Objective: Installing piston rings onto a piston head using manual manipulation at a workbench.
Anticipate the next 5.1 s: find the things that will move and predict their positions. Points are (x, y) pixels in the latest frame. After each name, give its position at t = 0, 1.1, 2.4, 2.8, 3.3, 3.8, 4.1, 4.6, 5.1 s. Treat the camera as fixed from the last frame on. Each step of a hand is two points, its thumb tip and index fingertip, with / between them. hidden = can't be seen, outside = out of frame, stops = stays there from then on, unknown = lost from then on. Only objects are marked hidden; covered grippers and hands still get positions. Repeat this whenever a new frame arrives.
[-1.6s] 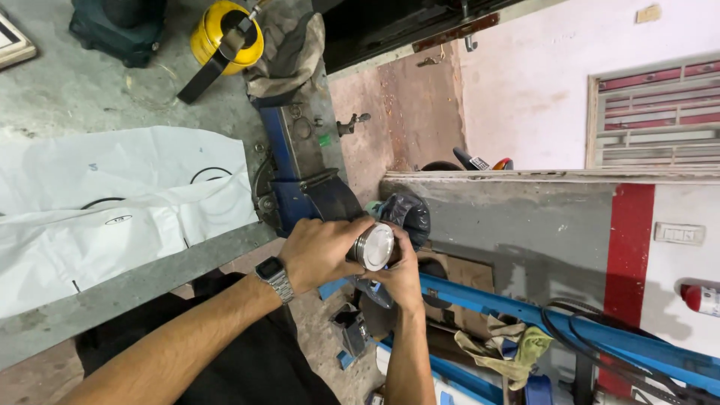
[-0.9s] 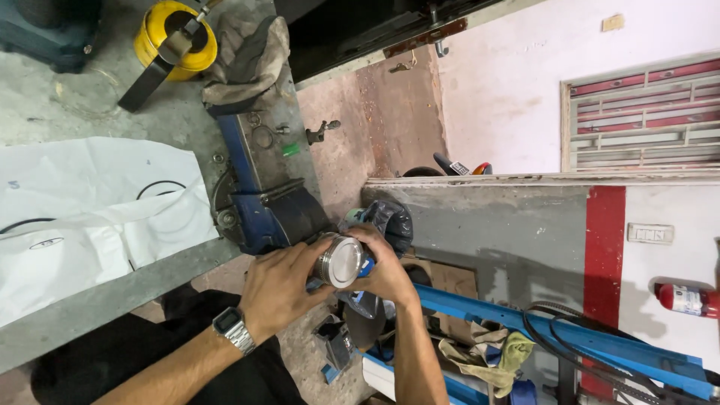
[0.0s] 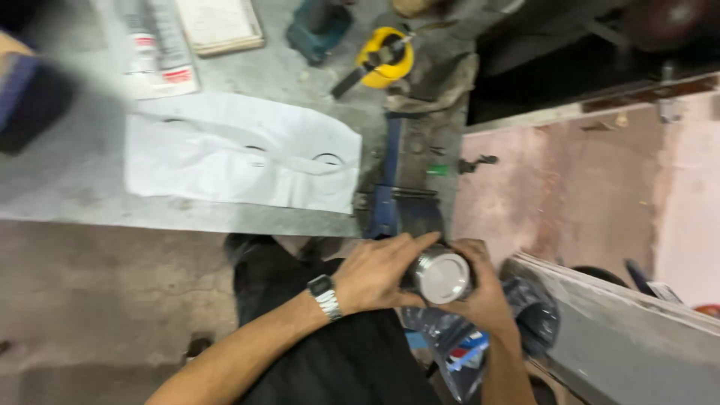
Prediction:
dark metal piston ring: (255, 153) (195, 165) (190, 142) (190, 135) (185, 137) (189, 139) (186, 137) (193, 131) (178, 132)
pair of thin piston rings: (255, 153) (192, 164) (190, 142) (189, 134) (183, 137) (181, 136) (180, 141) (186, 136) (177, 128)
left hand: (423, 305)/(431, 233) (161, 137)/(162, 134) (165, 115)/(166, 112) (154, 102)/(150, 98) (147, 107)/(146, 104) (141, 110)/(141, 108) (140, 113)/(137, 101) (141, 113)/(142, 102) (130, 109)/(133, 102)
right hand: (430, 298)/(447, 243) (204, 174)/(208, 176) (204, 145)/(206, 142) (189, 134)/(197, 122) (182, 122)/(185, 123) (190, 126)/(192, 127) (188, 129)/(190, 125) (198, 127)/(198, 124) (182, 135)/(182, 132)

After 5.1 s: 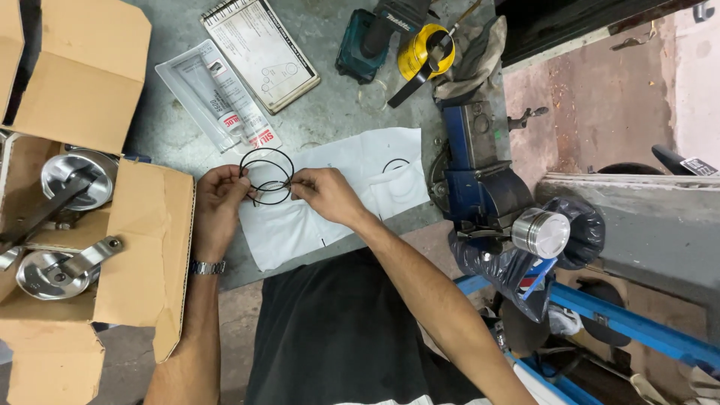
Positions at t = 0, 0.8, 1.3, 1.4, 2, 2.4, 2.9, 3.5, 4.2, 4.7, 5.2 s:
dark metal piston ring: (268, 180) (278, 186) (283, 169) (297, 156) (316, 167) (356, 228) (448, 238) (559, 250) (508, 293) (533, 283) (573, 269)
pair of thin piston rings: (266, 177) (272, 185) (262, 182) (255, 180) (261, 211) (316, 239) (404, 228) (501, 216) (489, 288) (514, 286) (559, 278)
left hand: (247, 179)/(244, 171) (255, 182)/(253, 176) (242, 179)/(241, 171) (236, 180)/(235, 171) (259, 193)/(276, 188) (329, 208)/(333, 216) (482, 243)/(483, 219) (510, 237)/(550, 204) (513, 278)/(512, 272) (535, 270)/(533, 265) (560, 266)/(558, 262)
right hand: (292, 186)/(288, 183) (295, 203)/(294, 196) (306, 177)/(305, 172) (316, 169)/(316, 164) (339, 172)/(337, 166) (369, 210)/(364, 207) (498, 306)/(488, 298) (575, 280)/(568, 270) (517, 302)/(505, 300) (544, 287)/(543, 284) (592, 273)/(580, 269)

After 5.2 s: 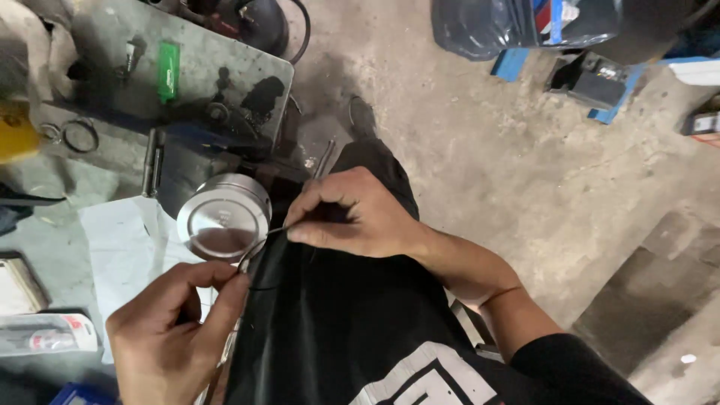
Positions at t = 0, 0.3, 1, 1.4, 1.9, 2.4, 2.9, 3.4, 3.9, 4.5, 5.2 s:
dark metal piston ring: (273, 245) (292, 242) (290, 234) (296, 245) (262, 259) (310, 305) (325, 325) (329, 329) (327, 327) (319, 323) (313, 325)
pair of thin piston rings: (259, 286) (268, 289) (284, 264) hidden hidden hidden hidden hidden hidden hidden hidden
left hand: (238, 278)/(234, 274) (257, 252)/(255, 260) (276, 257)/(263, 251) (277, 265)/(267, 262) (237, 287)/(227, 275) (252, 252)/(159, 181) (241, 249)/(167, 182) (239, 246)/(172, 195) (242, 249)/(167, 189) (247, 249)/(172, 185) (245, 249)/(158, 189)
right hand: (290, 235)/(289, 227) (315, 226)/(308, 222) (313, 204)/(308, 203) (307, 208)/(305, 211) (277, 233)/(275, 227) (318, 281)/(320, 277) (337, 306)/(338, 301) (341, 310)/(342, 307) (338, 309)/(339, 304) (332, 304)/(332, 298) (323, 303)/(324, 299)

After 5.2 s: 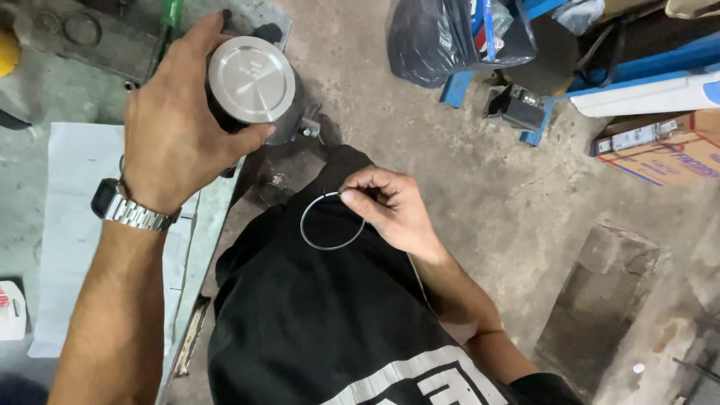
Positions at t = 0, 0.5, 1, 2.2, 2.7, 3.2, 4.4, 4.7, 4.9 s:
dark metal piston ring: (333, 220) (303, 145) (330, 136) (255, 83) (251, 84) (252, 82) (217, 107) stops
pair of thin piston rings: hidden hidden hidden (214, 144) hidden hidden (260, 184) stops
left hand: (267, 134)/(210, 16) (242, 147)/(214, 131) (273, 128)/(195, 24) (219, 86)/(210, 86) unknown
right hand: (345, 193)/(344, 193) (333, 176)/(333, 167) (351, 161)/(360, 156) (285, 120)/(291, 110) (285, 119)/(292, 106) (283, 120)/(290, 97) (279, 83)/(309, 83) (272, 82)/(304, 85) (268, 82)/(304, 87)

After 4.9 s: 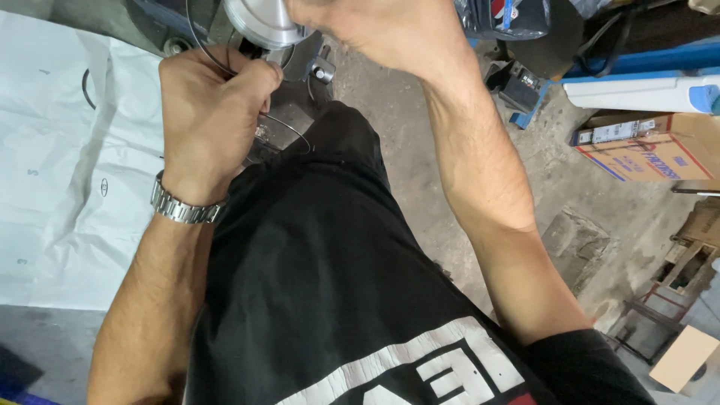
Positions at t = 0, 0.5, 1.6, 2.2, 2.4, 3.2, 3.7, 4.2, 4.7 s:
dark metal piston ring: (238, 29) (238, 30) (249, 19) outside outside (224, 64) (276, 49) (279, 40) (280, 42)
pair of thin piston rings: (280, 134) (277, 132) (277, 121) (274, 93) (274, 88) (295, 130) (303, 72) hidden hidden
left hand: (270, 73)/(268, 102) (266, 75)/(257, 103) (267, 62)/(239, 89) (262, 44)/(259, 56) (260, 42)/(257, 56) (280, 90)/(258, 118) (307, 84)/(312, 88) (315, 79)/(329, 90) (316, 78)/(331, 86)
right hand: (302, 5)/(350, 17) outside/(352, 29) (320, 13)/(356, 29) (318, 6)/(340, 27) outside (229, 30)/(211, 6) (265, 1)/outside outside (261, 6)/outside

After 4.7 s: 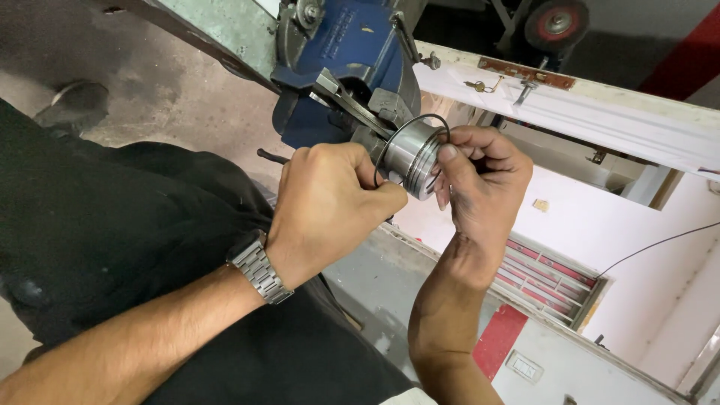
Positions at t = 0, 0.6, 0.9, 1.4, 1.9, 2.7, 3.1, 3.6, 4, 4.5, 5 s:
dark metal piston ring: (412, 154) (422, 137) (435, 142) (440, 163) (435, 162) (423, 170) (418, 176) (427, 164) (429, 165) (434, 162) (430, 183)
left hand: (389, 190)/(373, 202) (396, 168)/(387, 175) (423, 162)/(410, 147) (446, 158)/(462, 113) (443, 157)/(463, 118) (414, 164)/(445, 113) (415, 125)/(450, 111) (436, 109)/(450, 117) (441, 107)/(451, 118) (419, 144)/(448, 137) (427, 183)/(421, 151)
right hand: (441, 144)/(447, 143) (446, 144)/(453, 123) (443, 157)/(454, 130) (441, 186)/(435, 171) (439, 180)/(421, 179) (428, 194)/(421, 195) (414, 207)/(404, 210) (423, 193)/(410, 199) (421, 189)/(408, 195) (443, 187)/(428, 206) (425, 207)/(420, 209)

